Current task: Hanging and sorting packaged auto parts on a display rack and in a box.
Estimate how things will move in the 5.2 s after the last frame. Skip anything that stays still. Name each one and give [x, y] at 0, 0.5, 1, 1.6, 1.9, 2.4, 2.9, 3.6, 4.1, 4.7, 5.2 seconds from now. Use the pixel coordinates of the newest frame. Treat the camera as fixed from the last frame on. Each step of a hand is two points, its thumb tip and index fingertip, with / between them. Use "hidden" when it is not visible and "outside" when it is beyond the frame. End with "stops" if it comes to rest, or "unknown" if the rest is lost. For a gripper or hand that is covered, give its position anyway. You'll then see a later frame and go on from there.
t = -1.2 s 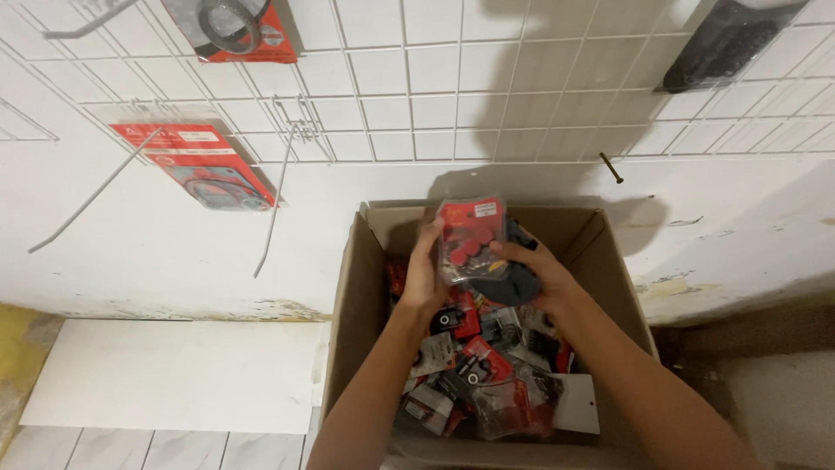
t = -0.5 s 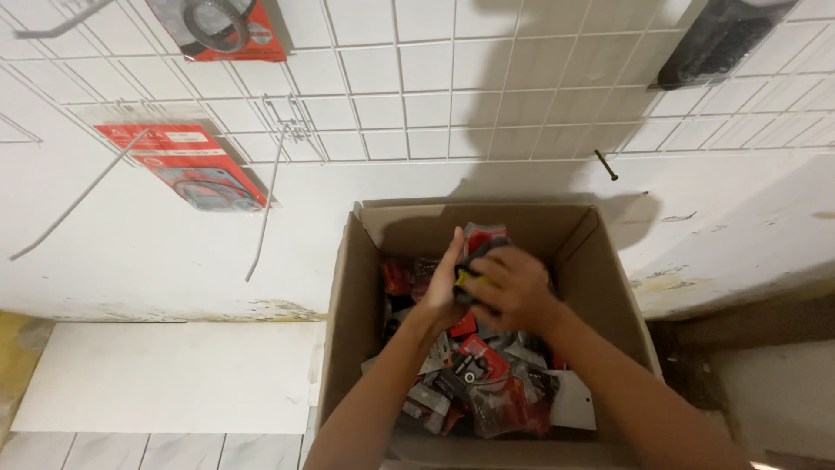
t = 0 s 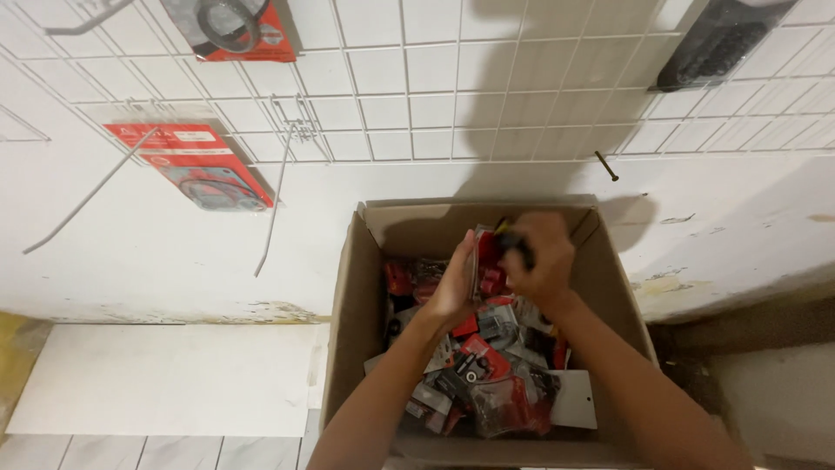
red blister pack of rollers: [485, 262] [506, 274] [494, 269] [481, 262] [486, 249] [457, 244] [463, 248] [482, 252] [462, 249] [462, 250] [475, 250]
dark gray cloth with yellow trim: [513, 244] [528, 237] [493, 269] [511, 246] [480, 270] [490, 259] [505, 255] [479, 280] [478, 278] [490, 272] [476, 286]
left hand: [480, 227]/[490, 223] [500, 244]/[500, 230] [471, 232]/[493, 230] [477, 223]/[489, 226] [465, 230]/[497, 242] [425, 203]/[464, 215] [420, 214]/[480, 212] [465, 216]/[494, 236] [427, 220]/[473, 224] [420, 227]/[475, 219] [450, 226]/[491, 233]
right hand: [505, 257]/[504, 237] [525, 241]/[527, 222] [491, 289]/[488, 262] [504, 258]/[500, 243] [475, 297]/[469, 283] [483, 295]/[479, 284] [493, 278]/[491, 264] [469, 313]/[462, 296] [467, 315]/[463, 300] [480, 298]/[481, 277] [473, 317]/[468, 291]

